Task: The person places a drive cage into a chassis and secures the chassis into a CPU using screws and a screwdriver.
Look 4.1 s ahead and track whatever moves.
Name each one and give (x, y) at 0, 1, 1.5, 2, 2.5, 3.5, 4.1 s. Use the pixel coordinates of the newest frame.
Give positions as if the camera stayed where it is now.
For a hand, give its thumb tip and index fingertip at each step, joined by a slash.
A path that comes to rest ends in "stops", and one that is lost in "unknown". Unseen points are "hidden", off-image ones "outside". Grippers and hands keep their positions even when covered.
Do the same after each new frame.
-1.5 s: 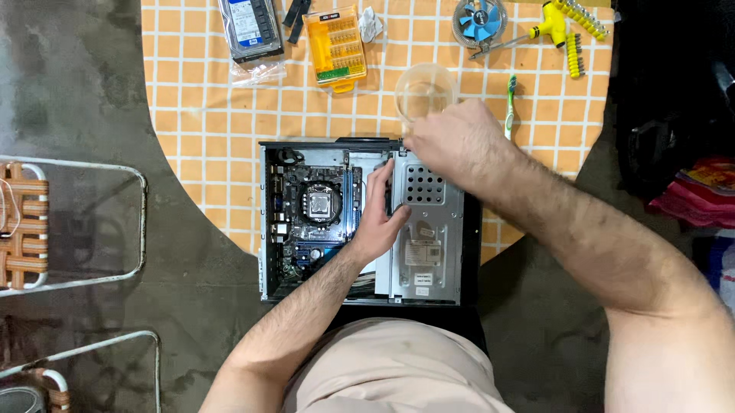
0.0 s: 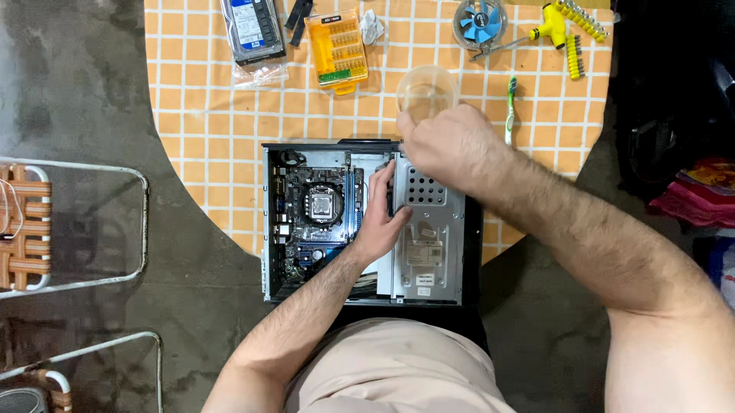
left hand: (407, 207)/(393, 159) (405, 208)/(391, 160) (404, 208)/(392, 159) (404, 206)/(392, 160) (406, 166)/(392, 134) (412, 148)/(405, 146) (397, 156)/(406, 141)
right hand: (416, 141)/(422, 137) (410, 143)/(426, 132) (413, 131)/(425, 136) (416, 131)/(428, 131) (420, 141)/(414, 113) (407, 139)/(422, 142) (410, 130)/(427, 144)

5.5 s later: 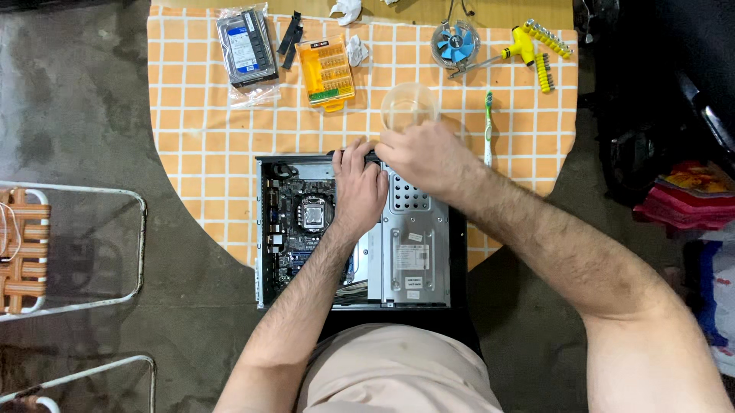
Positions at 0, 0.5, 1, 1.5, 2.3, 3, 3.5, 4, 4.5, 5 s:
orange-red screwdriver: hidden hidden hidden (408, 148) (401, 146) (399, 146) (401, 140) (404, 139) (417, 131) (408, 139)
left hand: (384, 170)/(376, 178) (385, 171)/(376, 179) (385, 172)/(376, 178) (385, 186)/(371, 175) (383, 179)/(386, 171) (398, 156)/(391, 153) (400, 162)/(397, 140) (396, 195)/(388, 191) (392, 196)/(392, 197) (385, 188)/(390, 191)
right hand: (393, 148)/(393, 156) (405, 144)/(406, 150) (407, 145)/(408, 145) (405, 155)/(407, 147) (395, 155)/(391, 138) (384, 156)/(383, 138) (386, 145)/(390, 128) (397, 148)/(408, 123) (409, 138)/(426, 111) (401, 147)/(415, 121)

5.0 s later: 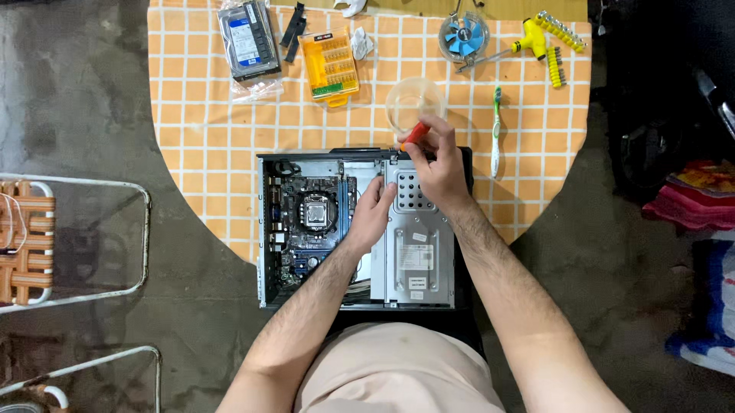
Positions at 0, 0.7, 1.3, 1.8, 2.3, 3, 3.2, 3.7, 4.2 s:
orange-red screwdriver: (413, 135) (401, 162) (389, 154) (397, 153) (403, 151) hidden hidden hidden hidden
right hand: (406, 144)/(422, 117) (395, 162)/(399, 156) (397, 163)/(402, 154) (398, 162)/(402, 153) (392, 165)/(400, 147) (410, 162)/(403, 157) (391, 159)/(402, 159) stops

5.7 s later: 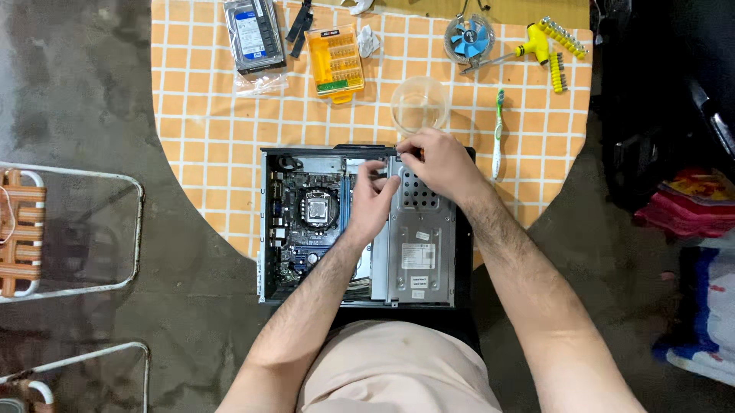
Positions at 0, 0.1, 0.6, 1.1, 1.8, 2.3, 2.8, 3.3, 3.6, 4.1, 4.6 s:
orange-red screwdriver: hidden hidden hidden hidden hidden (480, 120) (452, 139) (461, 134) hidden hidden hidden
left hand: (395, 180)/(387, 166) (394, 180)/(382, 169) (393, 184)/(383, 169) (391, 184)/(385, 176) (389, 194)/(381, 186) (392, 194)/(384, 189) (390, 196)/(383, 190) (394, 194)/(387, 191) (393, 194)/(385, 190) (398, 184)/(397, 175) (344, 170)/(385, 171)
right hand: (404, 154)/(400, 150) (404, 149)/(399, 149) (397, 156)/(397, 157) (438, 115)/(429, 113) (432, 137)/(430, 137) (430, 131)/(430, 137) (416, 155)/(411, 157) (412, 154)/(405, 153) (412, 135)/(412, 137) (403, 175)/(413, 177) (429, 131)/(429, 128)

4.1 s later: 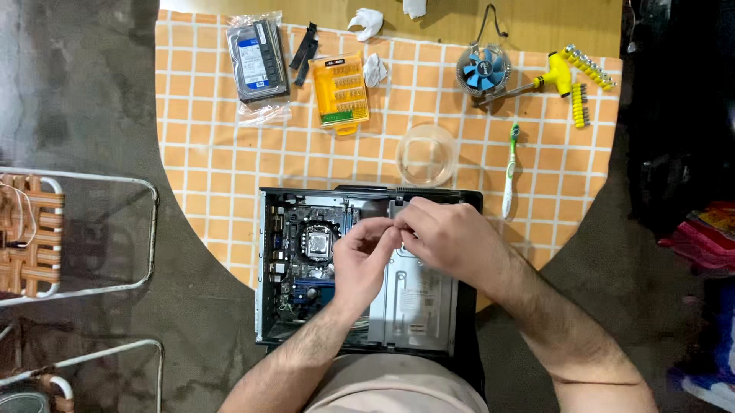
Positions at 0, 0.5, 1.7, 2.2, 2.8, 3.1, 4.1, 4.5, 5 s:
orange-red screwdriver: hidden hidden (408, 388) (412, 394) (388, 398) (386, 376) (408, 354) (407, 358) (427, 336)
small metal screw: hidden (374, 247) hidden (377, 341) (365, 327) (360, 326) (361, 334) (361, 344) (383, 324)
left hand: (397, 232)/(396, 222) (341, 211)/(386, 209) (381, 357)/(386, 351) (373, 342)/(378, 340) (360, 329)/(366, 322) (354, 327)/(360, 321) (357, 337)/(360, 326) (357, 345)/(360, 332) (350, 323)/(358, 314)
right hand: (401, 227)/(411, 231) (433, 169)/(433, 165) (371, 388)/(371, 397) (454, 373)/(460, 378) (418, 406)/(405, 390) (385, 380)/(385, 378) (395, 357)/(397, 342) (394, 362)/(395, 345) (415, 341)/(417, 326)

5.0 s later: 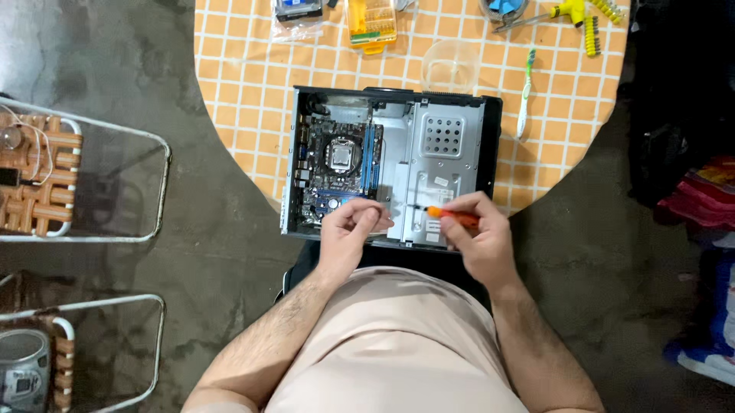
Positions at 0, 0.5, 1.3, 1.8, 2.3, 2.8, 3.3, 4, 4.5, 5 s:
orange-red screwdriver: (450, 215) (497, 112) (469, 95) (465, 94) (449, 84) (434, 85) hidden hidden hidden hidden
small metal screw: (409, 205) (454, 105) (428, 102) (427, 99) hidden hidden hidden hidden hidden hidden
left hand: (376, 210)/(384, 203) (406, 117)/(412, 121) (409, 132)/(419, 140) (409, 127)/(395, 143) (412, 123)/(397, 95) stops
right hand: (439, 219)/(440, 207) (495, 108)/(494, 109) (461, 86)/(466, 91) (451, 88)/(457, 90) (434, 83)/(441, 80) (432, 87)/(425, 84) (435, 78)/(445, 82) (433, 84)/(449, 85) (434, 75)/(456, 85) (435, 84)/(449, 83)

